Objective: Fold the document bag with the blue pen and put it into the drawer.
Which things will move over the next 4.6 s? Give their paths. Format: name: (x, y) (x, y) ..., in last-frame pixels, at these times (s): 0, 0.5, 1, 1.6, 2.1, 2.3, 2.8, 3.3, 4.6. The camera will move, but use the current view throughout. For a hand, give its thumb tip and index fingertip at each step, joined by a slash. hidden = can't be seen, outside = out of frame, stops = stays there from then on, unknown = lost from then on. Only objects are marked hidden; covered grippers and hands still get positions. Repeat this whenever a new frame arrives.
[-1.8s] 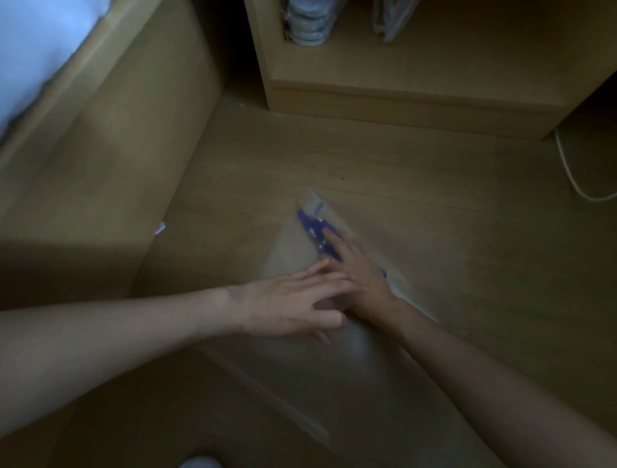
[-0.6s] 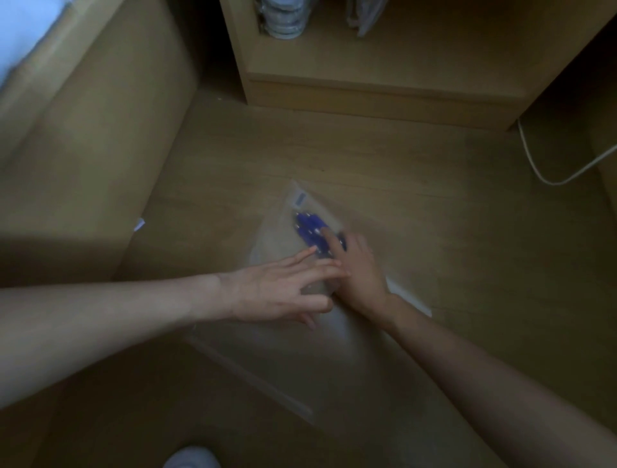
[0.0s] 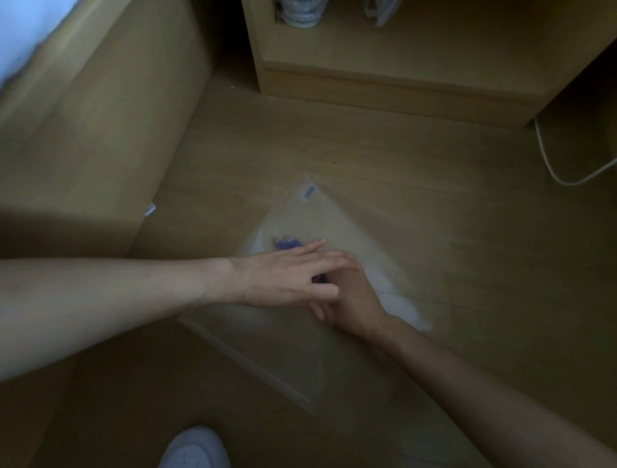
clear plastic document bag: (313, 294) (313, 295) (317, 291) (316, 293) (322, 298) (325, 293) (320, 287) (330, 279) (338, 281)
bunch of blue pens: (301, 253) (297, 264) (292, 275) (297, 278) (298, 277) (300, 279) (303, 280) (315, 277) (305, 322)
left hand: (331, 303)/(333, 289) (327, 310)/(326, 291) (304, 366)/(311, 355) (289, 391)/(316, 364) (293, 352)/(319, 325) (264, 264)/(264, 230) (246, 235)/(249, 234) (257, 244)/(265, 237) (263, 250)/(264, 241)
right hand: (302, 289)/(302, 262) (292, 282)/(289, 260) (308, 295)/(310, 272) (308, 302)/(308, 268) (314, 301)/(306, 265) (317, 302)/(310, 266) (320, 300)/(308, 266) (329, 289)/(320, 262) (309, 332)/(303, 292)

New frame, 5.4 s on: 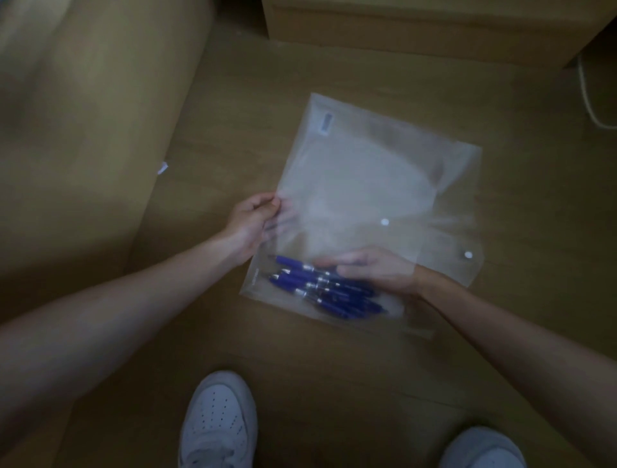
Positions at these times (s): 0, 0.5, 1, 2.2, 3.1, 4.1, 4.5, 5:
clear plastic document bag: (359, 218) (359, 206) (354, 210) (341, 208) stops
bunch of blue pens: (326, 289) (330, 286) (333, 279) (339, 277) stops
left hand: (278, 201)/(284, 197) (278, 200)/(282, 194) (277, 204)/(265, 173) (356, 251)/(368, 226) (352, 252)/(369, 226) (351, 251)/(368, 228) (352, 253)/(367, 225) (281, 223)/(286, 195)
right hand: (337, 268)/(323, 260) (355, 267)/(342, 252) (433, 247)/(426, 227) (384, 215)/(375, 209) (385, 222)/(372, 205) (382, 229)/(377, 216) (380, 233)/(376, 231) (386, 227)/(410, 203)

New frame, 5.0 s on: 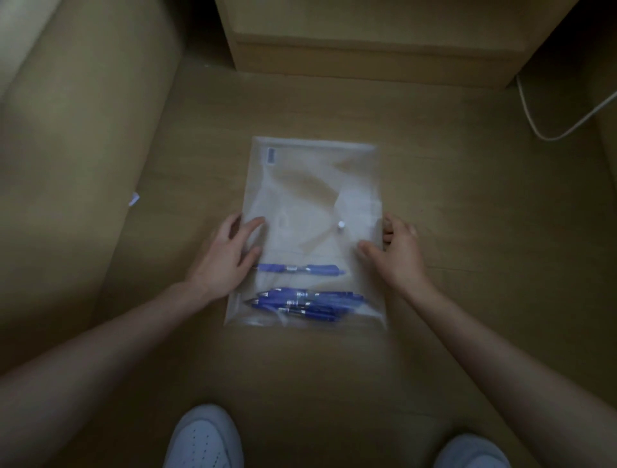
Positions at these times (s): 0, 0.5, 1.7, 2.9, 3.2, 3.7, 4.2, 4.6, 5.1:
clear plastic document bag: (311, 229) (309, 230) outside hidden hidden hidden hidden hidden hidden
bunch of blue pens: (306, 297) (307, 309) outside hidden hidden hidden hidden hidden hidden
left hand: (257, 246)/(260, 219) (262, 251)/(231, 211) outside unknown
right hand: (359, 243)/(380, 218) (348, 264)/(360, 256) outside unknown

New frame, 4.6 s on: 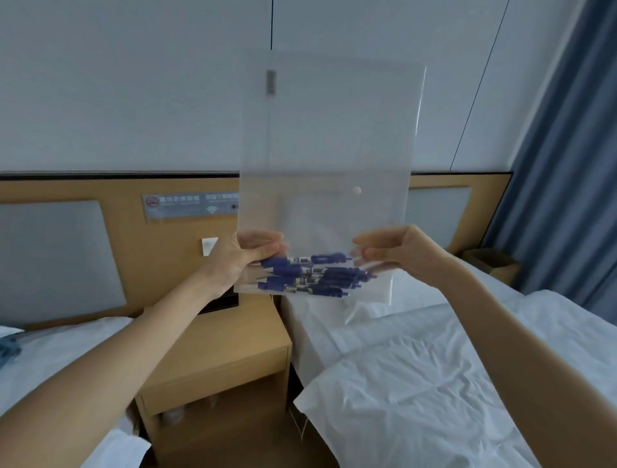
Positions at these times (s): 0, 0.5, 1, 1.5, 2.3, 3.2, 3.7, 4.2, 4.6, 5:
clear plastic document bag: (325, 183) (319, 185) (322, 203) (327, 201) (343, 220) (352, 219) (346, 253) (353, 261) (353, 289) (350, 294)
bunch of blue pens: (311, 276) (314, 282) (314, 285) (319, 284) (329, 278) (341, 280) (346, 288) (370, 280) (391, 273) (366, 268)
left hand: (276, 251)/(284, 240) (282, 264)/(286, 253) (281, 263)/(288, 258) (287, 262)/(294, 234) (306, 250)/(309, 246) (291, 260)/(296, 251) (301, 162)/(309, 193) (324, 257)/(325, 255) (333, 315)/(340, 270) (348, 285)/(355, 262)
right hand: (366, 258)/(354, 242) (361, 254)/(354, 242) (360, 265)/(349, 248) (365, 259)/(358, 243) (376, 255)/(369, 245) (383, 263)/(376, 253) (386, 269)/(378, 258) (399, 260)/(397, 253) (402, 259)/(400, 253) (391, 250)/(393, 249)

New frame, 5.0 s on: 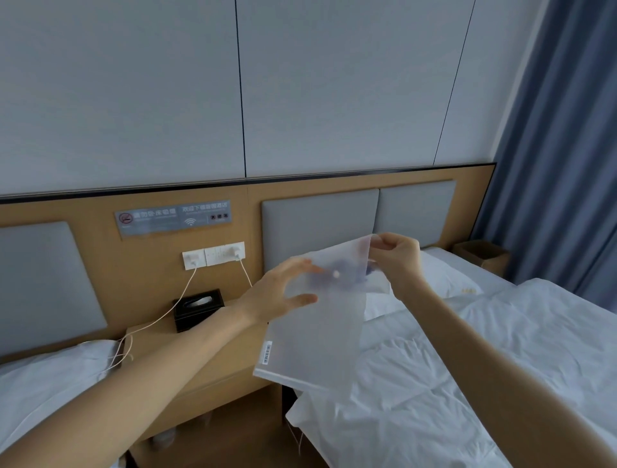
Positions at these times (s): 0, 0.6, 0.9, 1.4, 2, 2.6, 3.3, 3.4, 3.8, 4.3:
clear plastic document bag: (320, 304) (327, 310) (295, 318) (334, 330) (335, 337) (326, 356) (324, 333) (324, 331) (323, 350) (306, 340)
bunch of blue pens: (335, 276) (329, 272) (320, 286) (309, 294) (304, 298) (295, 308) (296, 296) (294, 295) (296, 304) (287, 305)
left hand: (317, 295)/(323, 270) (327, 294)/(326, 250) (319, 259)/(324, 264) (323, 289)/(314, 287) (318, 310)/(306, 311) (306, 296)/(301, 319) (309, 310)/(292, 309) (309, 309)/(294, 305) (309, 315)/(303, 308) (287, 323)/(290, 309)
right hand: (361, 254)/(363, 253) (360, 248)/(353, 238) (360, 255)/(353, 242) (347, 254)/(345, 249) (337, 261)/(339, 255) (334, 262)/(338, 257) (333, 266)/(331, 259) (332, 276)/(324, 257) (340, 281)/(334, 271) (331, 287)/(324, 274)

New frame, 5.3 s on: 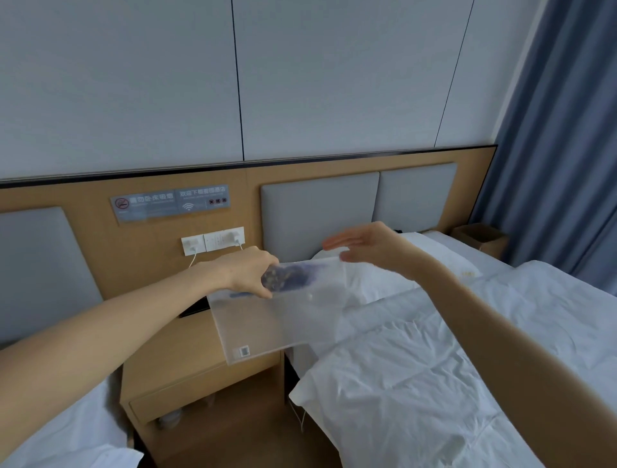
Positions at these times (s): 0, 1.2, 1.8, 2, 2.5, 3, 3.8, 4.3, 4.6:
clear plastic document bag: (281, 304) (293, 317) (303, 329) (304, 327) (316, 322) (318, 323) (304, 307) (295, 321) (286, 336)
bunch of blue pens: (280, 280) (283, 296) (300, 298) (310, 291) (316, 299) (314, 303) (303, 304) (292, 310) (283, 319)
left hand: (272, 296)/(266, 282) (271, 308)/(263, 295) (284, 312)/(305, 272) (296, 332)/(318, 261) (305, 333)/(320, 269) (294, 329)/(317, 275) (292, 308)/(306, 285) (263, 316)/(261, 304) (258, 333)/(257, 324)
right hand: (342, 257)/(326, 247) (279, 303)/(304, 298) (315, 320)/(323, 305) (316, 315)/(320, 305) (314, 323)/(318, 309) (316, 323)/(315, 313) (326, 315)/(321, 303) (318, 327)/(318, 309) (308, 340)/(310, 314)

